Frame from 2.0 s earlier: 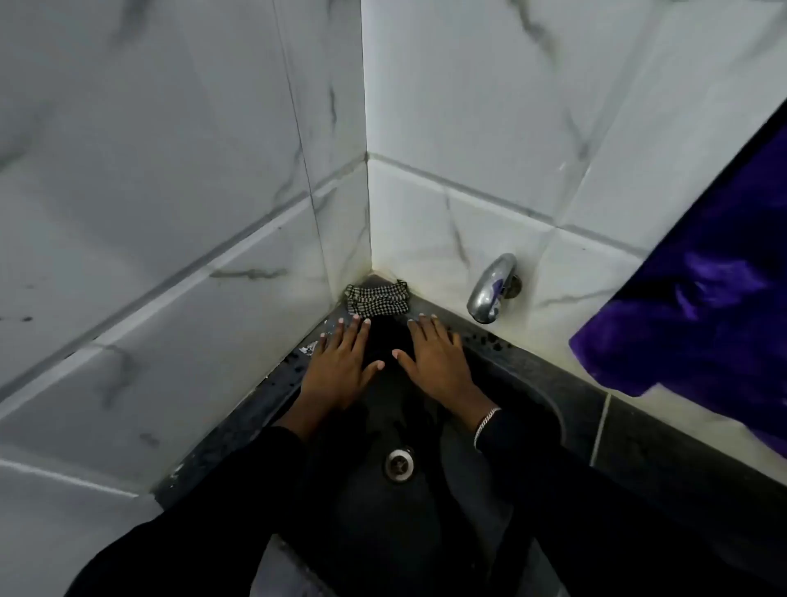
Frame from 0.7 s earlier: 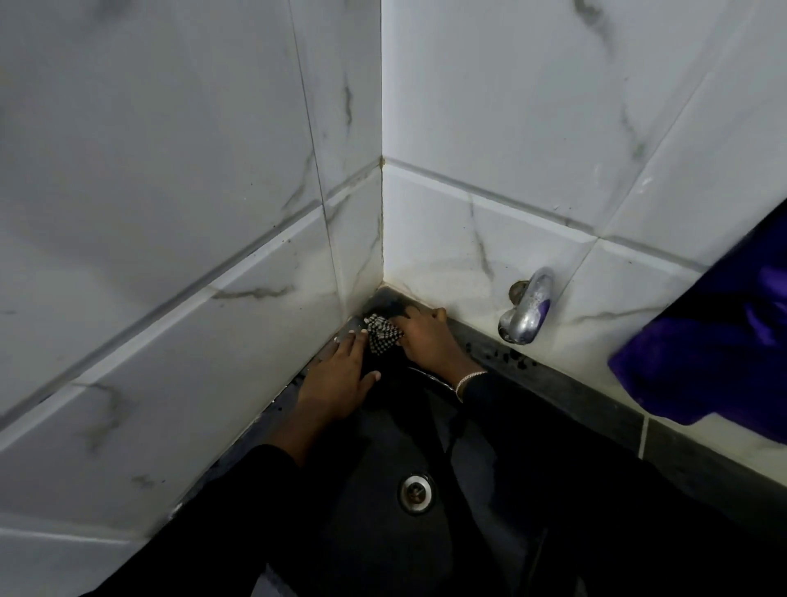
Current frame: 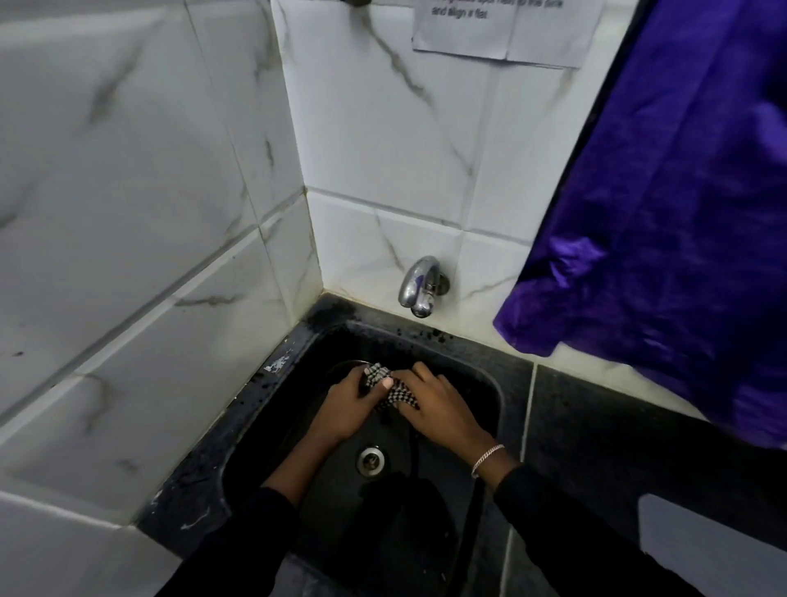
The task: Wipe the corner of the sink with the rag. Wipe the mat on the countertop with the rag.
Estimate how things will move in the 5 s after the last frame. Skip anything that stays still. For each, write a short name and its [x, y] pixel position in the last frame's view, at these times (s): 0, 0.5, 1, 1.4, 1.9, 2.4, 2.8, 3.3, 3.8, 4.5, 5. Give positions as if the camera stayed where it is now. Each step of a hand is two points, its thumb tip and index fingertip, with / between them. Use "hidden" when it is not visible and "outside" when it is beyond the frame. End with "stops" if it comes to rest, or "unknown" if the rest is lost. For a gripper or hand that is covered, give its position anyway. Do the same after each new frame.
black and white checkered rag: [390, 385] [499, 468] [698, 559] outside outside [754, 547] [761, 562] [766, 565] outside outside outside
left hand: [390, 381]/[378, 370] [481, 456]/[476, 447] [649, 524]/[641, 515] [757, 584]/[753, 596] outside/[678, 557] outside/[678, 556] outside/[677, 557] outside/[679, 559] stops
right hand: [398, 405]/[391, 376] [501, 488]/[489, 439] [687, 573]/[663, 514] outside/[758, 581] outside [747, 549]/[703, 520] [765, 560]/[713, 533] [767, 567]/[723, 538] [781, 576]/[746, 544] outside/[757, 557] outside/[775, 562]

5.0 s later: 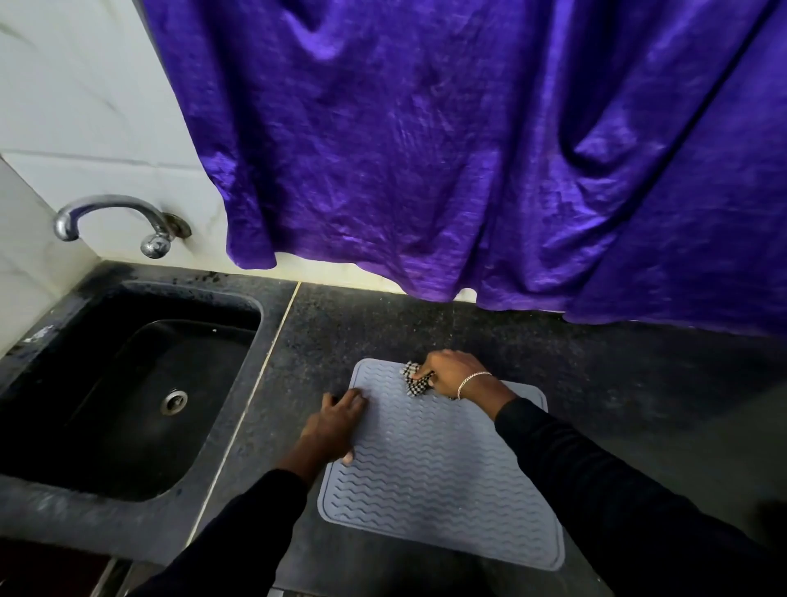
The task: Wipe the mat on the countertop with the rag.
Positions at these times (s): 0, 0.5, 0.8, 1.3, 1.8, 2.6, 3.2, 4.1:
black and white checkered rag: [417, 379] [431, 382] [426, 383] [437, 386] [454, 383] [457, 389] [470, 384] [491, 397]
right hand: [434, 380]/[413, 375] [447, 382]/[428, 376] [445, 389]/[429, 377] [453, 387]/[435, 380] [463, 384]/[455, 375] [477, 392]/[457, 385] [489, 387]/[467, 379] [513, 405]/[492, 392]

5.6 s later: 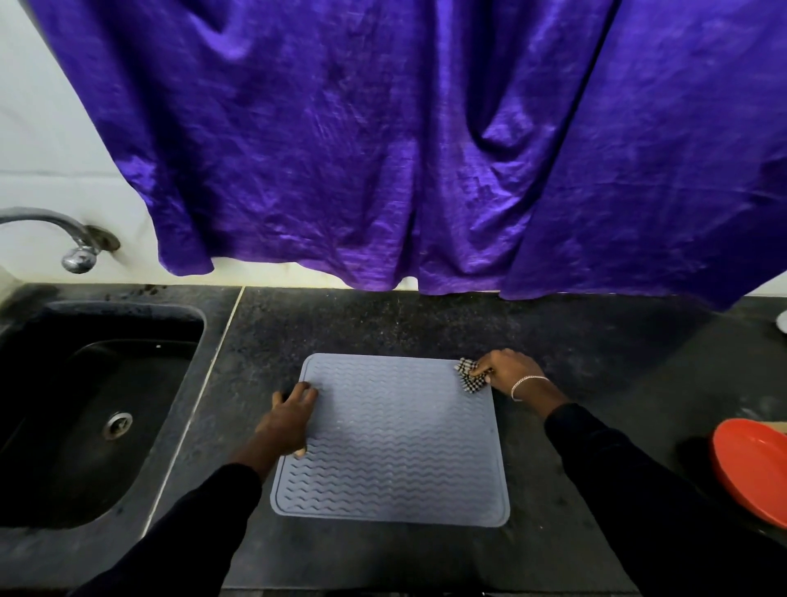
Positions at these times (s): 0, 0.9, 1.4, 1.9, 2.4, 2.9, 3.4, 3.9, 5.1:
black and white checkered rag: [471, 375] [460, 374] [479, 387] [462, 391] [442, 387] [445, 383] [452, 389] [425, 389] [394, 391]
right hand: [491, 377]/[471, 372] [478, 378]/[460, 369] [490, 388]/[489, 375] [480, 397]/[462, 384] [458, 393]/[440, 384] [463, 387]/[442, 379] [466, 391]/[449, 384] [446, 394]/[427, 386] [413, 393]/[390, 387]

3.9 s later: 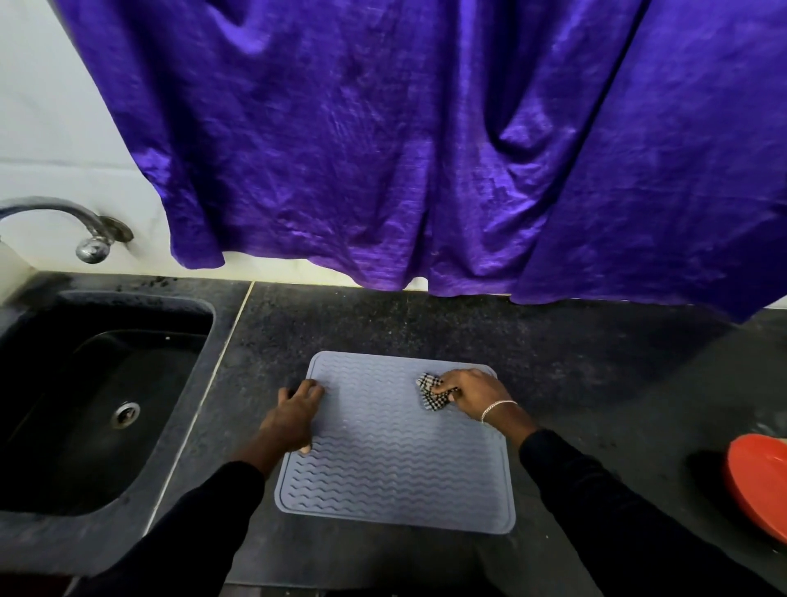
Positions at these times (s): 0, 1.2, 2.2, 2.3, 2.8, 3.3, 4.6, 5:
black and white checkered rag: [433, 391] [401, 393] [415, 393] [407, 387] [391, 392] [358, 387] [345, 385] [357, 394]
right hand: [454, 397]/[435, 388] [420, 395]/[397, 388] [432, 395]/[413, 388] [423, 391]/[404, 383] [410, 399]/[390, 387] [377, 390]/[354, 381] [364, 386]/[344, 381] [381, 393]/[359, 390]

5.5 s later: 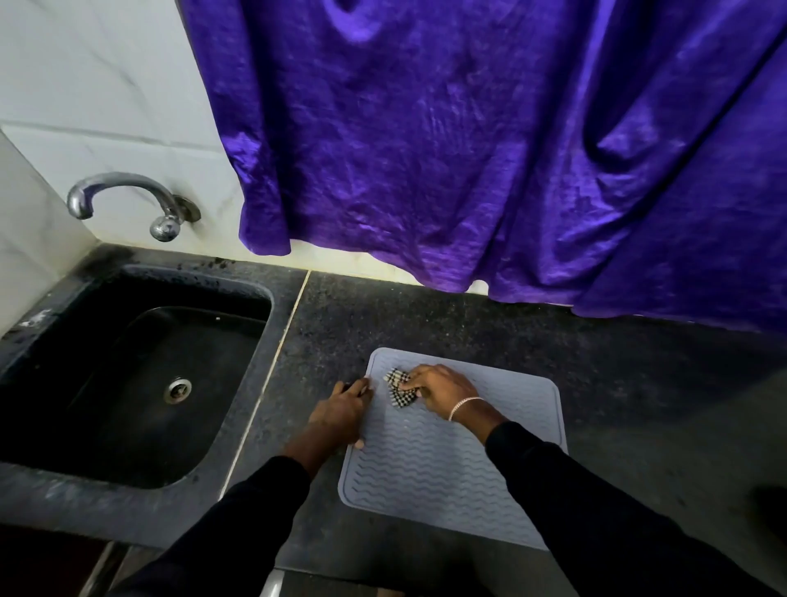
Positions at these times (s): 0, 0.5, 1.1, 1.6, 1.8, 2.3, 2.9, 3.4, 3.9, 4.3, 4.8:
black and white checkered rag: [401, 388] [379, 381] [397, 382] [387, 402] [401, 396] [420, 403] [431, 410] [430, 410] [442, 406] [466, 415] [460, 419]
right hand: [424, 395]/[402, 385] [398, 381]/[379, 375] [415, 391]/[398, 376] [408, 410]/[390, 396] [420, 402]/[405, 389] [440, 411]/[417, 402] [455, 418]/[430, 408] [454, 421]/[430, 410] [461, 414]/[440, 402] [493, 425]/[466, 415] [486, 432]/[461, 418]

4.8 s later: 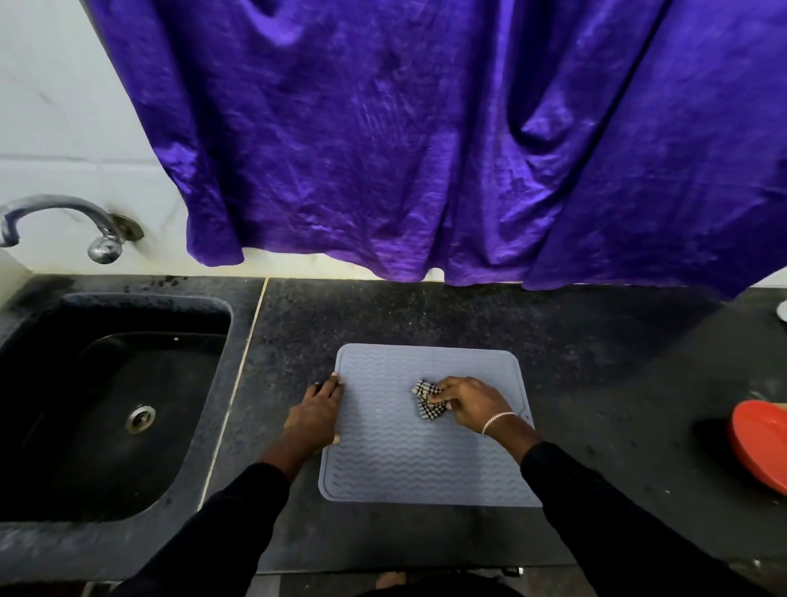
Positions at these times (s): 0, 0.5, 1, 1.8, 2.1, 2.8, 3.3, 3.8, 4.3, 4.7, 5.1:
black and white checkered rag: [429, 400] [436, 399] [454, 391] [473, 400] [508, 401] [522, 400] [523, 405] [490, 423] [480, 410] [503, 421] [455, 421]
right hand: [454, 408]/[429, 399] [459, 405]/[436, 397] [472, 396]/[454, 387] [495, 412]/[472, 400] [533, 409]/[509, 396] [535, 405]/[523, 396] [544, 415]/[521, 403] [521, 434]/[492, 424] [503, 419]/[477, 408] [519, 428]/[503, 417] [476, 427]/[453, 417]

